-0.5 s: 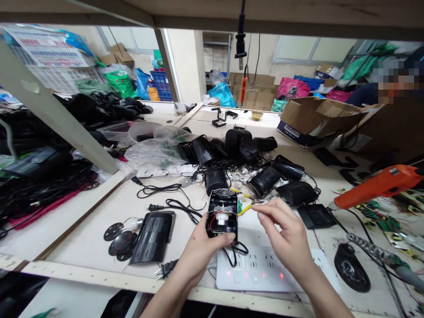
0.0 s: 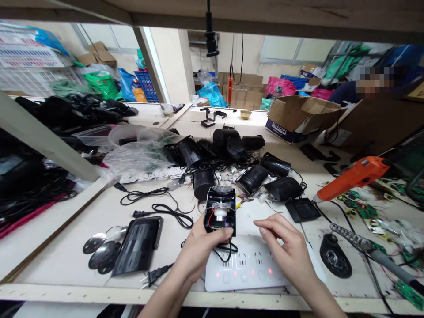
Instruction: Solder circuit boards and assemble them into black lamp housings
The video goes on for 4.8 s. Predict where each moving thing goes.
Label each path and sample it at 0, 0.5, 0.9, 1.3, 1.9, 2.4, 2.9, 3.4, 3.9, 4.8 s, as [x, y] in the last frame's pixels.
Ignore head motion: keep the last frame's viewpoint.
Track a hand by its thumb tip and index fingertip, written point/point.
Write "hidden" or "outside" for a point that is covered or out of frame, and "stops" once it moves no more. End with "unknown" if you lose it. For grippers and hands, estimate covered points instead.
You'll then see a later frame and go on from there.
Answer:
open black lamp housing with wired module: [221, 211] [214, 211] [214, 219] [214, 223] [215, 224] [216, 222] [217, 223] [219, 220] [167, 197] [138, 195]
black power plug with cord: [156, 276] [156, 276] [156, 276] [156, 276] [156, 276] [156, 276] [156, 276] [156, 276] [156, 276] [136, 298]
left hand: [233, 229]/[225, 215] [225, 230]/[219, 216] [226, 235]/[219, 220] [226, 234]/[222, 217] [227, 235]/[221, 216] [229, 231]/[221, 214] [230, 232]/[224, 216] [232, 228]/[225, 213] [182, 208]/[173, 198] [155, 211]/[148, 197]
right hand: [264, 227]/[254, 226] [252, 227]/[241, 227] [238, 214]/[227, 214] [233, 216]/[219, 208] [233, 218]/[217, 217] [234, 212]/[218, 210] [236, 213]/[218, 211] [235, 212]/[219, 210] [219, 217]/[208, 219] [149, 304]/[145, 296]

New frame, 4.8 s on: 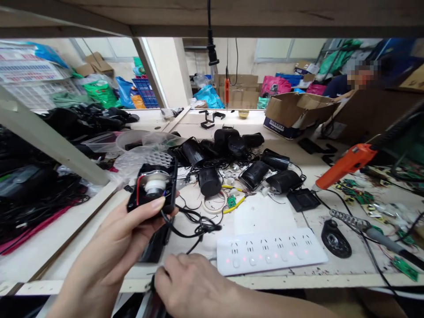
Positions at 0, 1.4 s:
open black lamp housing with wired module: [154, 188] outside
black power plug with cord: [155, 283] [336, 249]
left hand: [170, 200]/[161, 190] outside
right hand: [167, 287]/[163, 281] [332, 245]/[321, 241]

